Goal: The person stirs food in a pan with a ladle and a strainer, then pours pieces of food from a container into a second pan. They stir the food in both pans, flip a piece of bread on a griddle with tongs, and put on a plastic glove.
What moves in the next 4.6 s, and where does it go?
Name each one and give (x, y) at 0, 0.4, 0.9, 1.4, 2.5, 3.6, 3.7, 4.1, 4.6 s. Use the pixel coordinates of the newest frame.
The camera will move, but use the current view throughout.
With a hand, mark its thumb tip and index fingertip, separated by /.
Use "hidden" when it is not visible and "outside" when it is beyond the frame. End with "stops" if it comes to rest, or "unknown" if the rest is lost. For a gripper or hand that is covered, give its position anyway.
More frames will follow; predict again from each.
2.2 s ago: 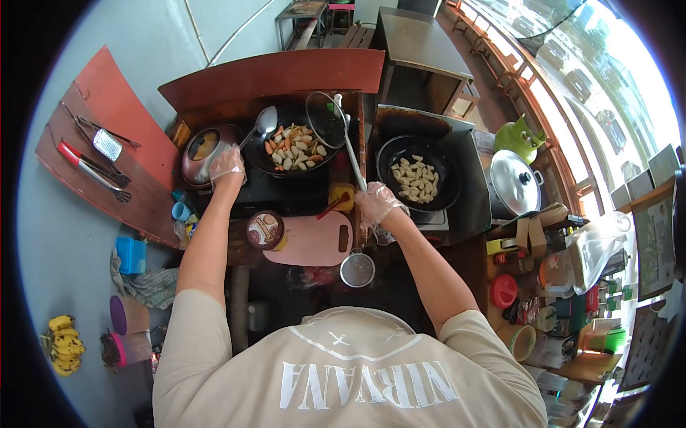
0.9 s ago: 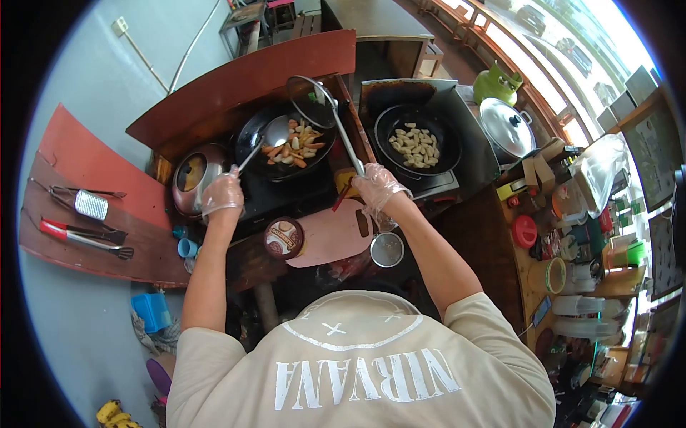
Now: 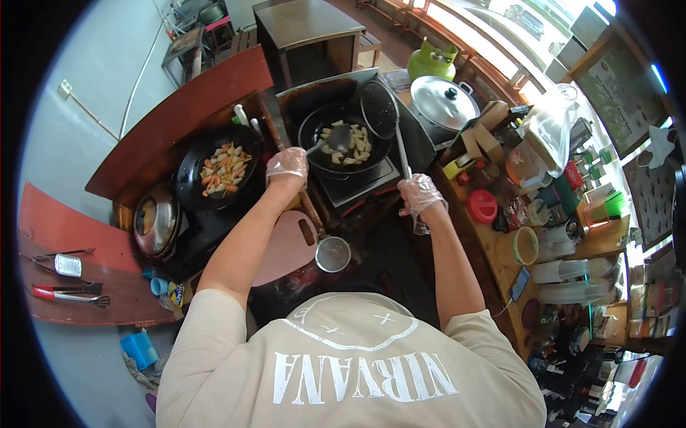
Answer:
metal ladle with pink handle: (324, 143) (314, 151) (340, 146) (306, 137) (330, 171) stops
long-handled mesh strainer: (391, 123) (386, 130) (387, 120) (392, 118) (352, 137) (348, 153) (350, 153) (365, 144) (339, 126)
domed steel wok lid: (155, 221) (155, 221) (155, 221) (155, 221) (159, 217) (219, 169) stops
left hand: (298, 158)/(297, 161) (296, 162)/(293, 163) (330, 167)/(327, 163) (312, 160)/(309, 163) (138, 215)/(136, 212) (191, 155)/(191, 155) (198, 151)/(199, 151) (185, 155)/(179, 151) (63, 291)/(60, 286)
right hand: (396, 187)/(401, 191) (400, 185)/(403, 185) (420, 184)/(418, 180) (421, 171)/(421, 173) (365, 196)/(368, 202) (357, 216)/(363, 223) (359, 217)/(365, 225) (371, 206)/(376, 217) (367, 182)/(374, 186)

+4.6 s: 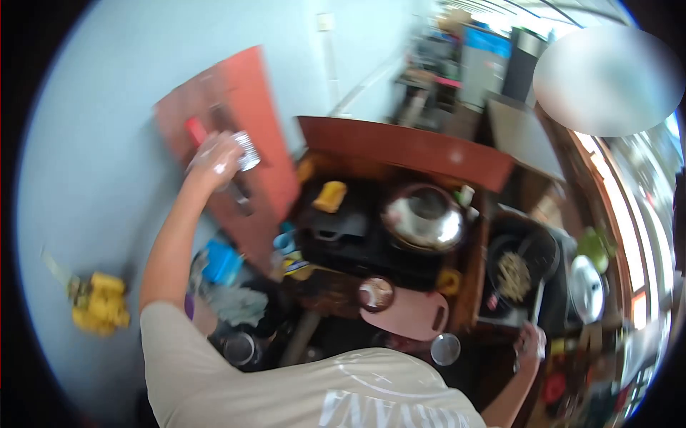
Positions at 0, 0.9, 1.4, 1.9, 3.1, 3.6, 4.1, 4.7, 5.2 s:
metal ladle with pink handle: (496, 293) (496, 293) (496, 293) (496, 293) (496, 293) (496, 293) (496, 293) (510, 286) (526, 265)
long-handled mesh strainer: (540, 274) (535, 292) (533, 295) (536, 300) (531, 283) (534, 288) (546, 296) (562, 303) (573, 289)
red-handled metal tongs: (220, 166) (230, 161) (290, 227) (308, 201) (255, 150) (236, 162) (224, 167) stops
left hand: (236, 163)/(237, 156) (225, 148)/(222, 148) (278, 236)/(274, 239) (297, 217)/(293, 219) (224, 122)/(233, 116) (223, 143)/(231, 137) (414, 264)/(421, 254) (511, 296)/(507, 292) (515, 276)/(512, 274)
right hand: (527, 324)/(529, 330) (520, 334)/(522, 339) (516, 338)/(516, 342) (518, 344)/(516, 343) (515, 325)/(514, 326) (517, 329)/(515, 332) (520, 339)/(517, 344) (544, 350)/(543, 357) (558, 333)/(556, 337)

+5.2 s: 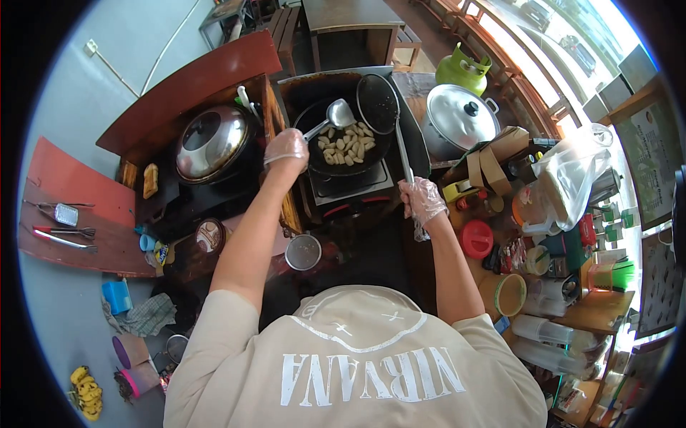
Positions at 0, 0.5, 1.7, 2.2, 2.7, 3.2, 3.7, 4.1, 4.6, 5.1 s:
metal ladle with pink handle: (325, 123) (329, 139) (299, 127) (313, 131) (294, 135) (323, 155) (327, 142) (319, 124) (301, 156) (319, 141)
long-handled mesh strainer: (390, 120) (379, 119) (388, 132) (384, 131) (385, 127) (385, 137) (384, 134) (385, 121) (374, 131) (376, 128)
left hand: (300, 144)/(298, 144) (302, 153)/(300, 154) (276, 148)/(275, 151) (288, 148)/(288, 148) (274, 149)/(271, 149) (305, 167)/(302, 163) (293, 157)/(291, 155) (288, 134)/(284, 141) (275, 163)/(269, 160) (285, 160)/(284, 149)
right hand: (400, 182)/(401, 188) (388, 180)/(394, 186) (393, 194)/(396, 200) (388, 190)/(391, 199) (388, 185)/(394, 190) (397, 195)/(398, 203) (392, 194)/(393, 201) (395, 183)/(399, 191) (388, 194)/(391, 198) (405, 188)/(410, 197)

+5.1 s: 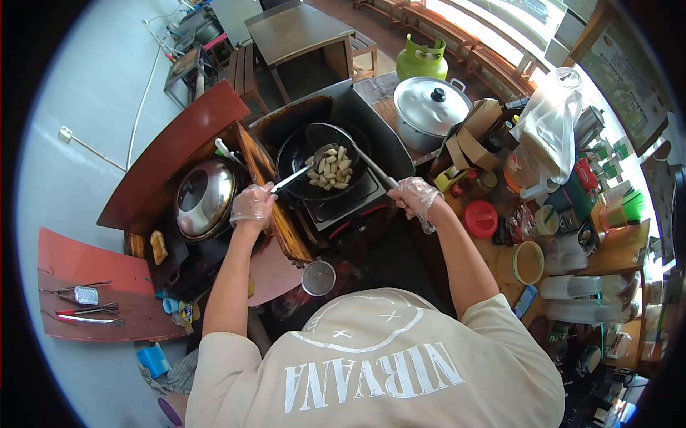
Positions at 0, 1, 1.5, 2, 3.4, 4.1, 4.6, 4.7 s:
metal ladle with pink handle: (301, 171) (278, 160) (303, 189) (305, 171) (296, 194) (289, 153) (278, 156) (281, 166)
long-handled mesh strainer: (347, 146) (351, 135) (350, 150) (353, 151) (352, 148) (362, 160) (360, 153) (360, 153)
left hand: (274, 198)/(271, 188) (259, 186)/(258, 186) (284, 206)/(279, 202) (282, 193)/(279, 185) (273, 205)/(270, 202) (268, 175)/(265, 170) (253, 173)/(250, 169) (254, 179)/(251, 176)

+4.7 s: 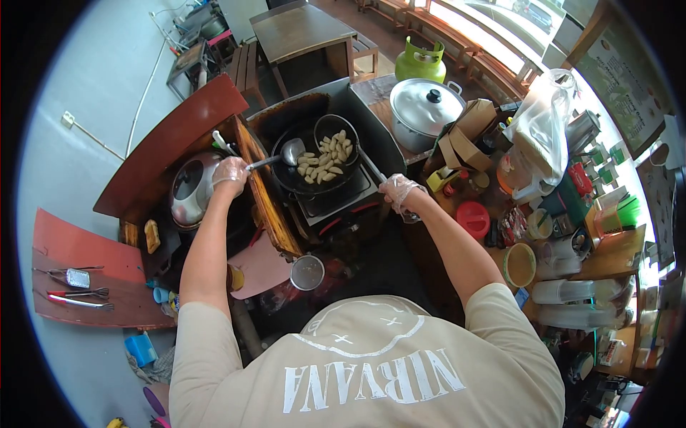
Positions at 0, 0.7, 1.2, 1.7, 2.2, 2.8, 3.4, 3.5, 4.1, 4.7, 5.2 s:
metal ladle with pink handle: (274, 158) (294, 175) (272, 149) (286, 187) (291, 185) (272, 163) (288, 168) (286, 165) (271, 165) (280, 183) (278, 180)
long-handled mesh strainer: (352, 148) (351, 159) (354, 154) (350, 160) (348, 164) (341, 166) (344, 162) (345, 161) (336, 168) (329, 170) (332, 173)
left hand: (248, 170)/(245, 166) (267, 186)/(266, 183) (251, 163)/(248, 161) (256, 196)/(255, 192) (258, 200)/(257, 198) (255, 180)/(253, 180) (263, 188)/(261, 187) (261, 188)/(259, 187) (255, 190)/(252, 186) (262, 197)/(259, 193) (262, 199)/(260, 198)
right hand: (379, 188)/(382, 193) (385, 191)/(384, 195) (382, 189)/(383, 193) (381, 204)/(385, 207) (381, 199)/(376, 205) (372, 200)/(364, 204) (380, 201)/(372, 204) (381, 201)/(373, 203) (371, 208)/(361, 209) (361, 227)/(352, 224) (357, 210)/(345, 216)

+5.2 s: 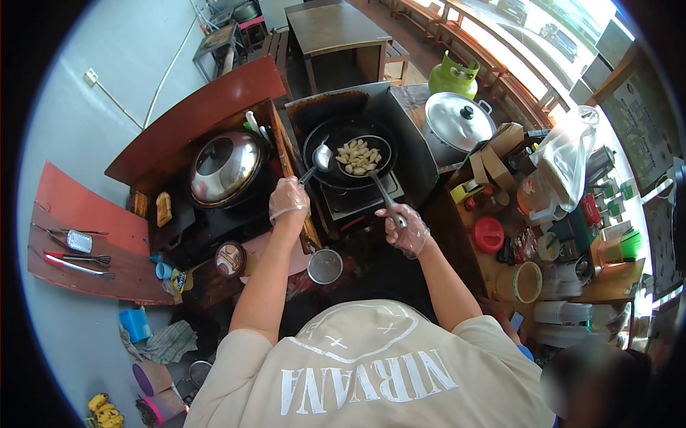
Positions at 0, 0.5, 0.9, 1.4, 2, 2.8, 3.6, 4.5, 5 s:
long-handled mesh strainer: (371, 171) (367, 165) (367, 165) (367, 165) (367, 165) (367, 165) (367, 165) (367, 165) (359, 164)
left hand: (299, 186)/(296, 184) (285, 227)/(275, 220) (281, 312)/(276, 309) (276, 319)/(270, 317) (203, 235)/(201, 233) (246, 249)/(242, 242) (249, 233)/(248, 230) (391, 197)/(393, 205) (358, 203)/(358, 203)
right hand: (394, 210)/(382, 214) (381, 222)/(384, 226) (369, 222)/(379, 217) (369, 222)/(380, 218) (368, 223)/(376, 224) (383, 264)/(380, 267) (398, 270)/(395, 271) (522, 293)/(513, 284) (532, 288)/(521, 284)

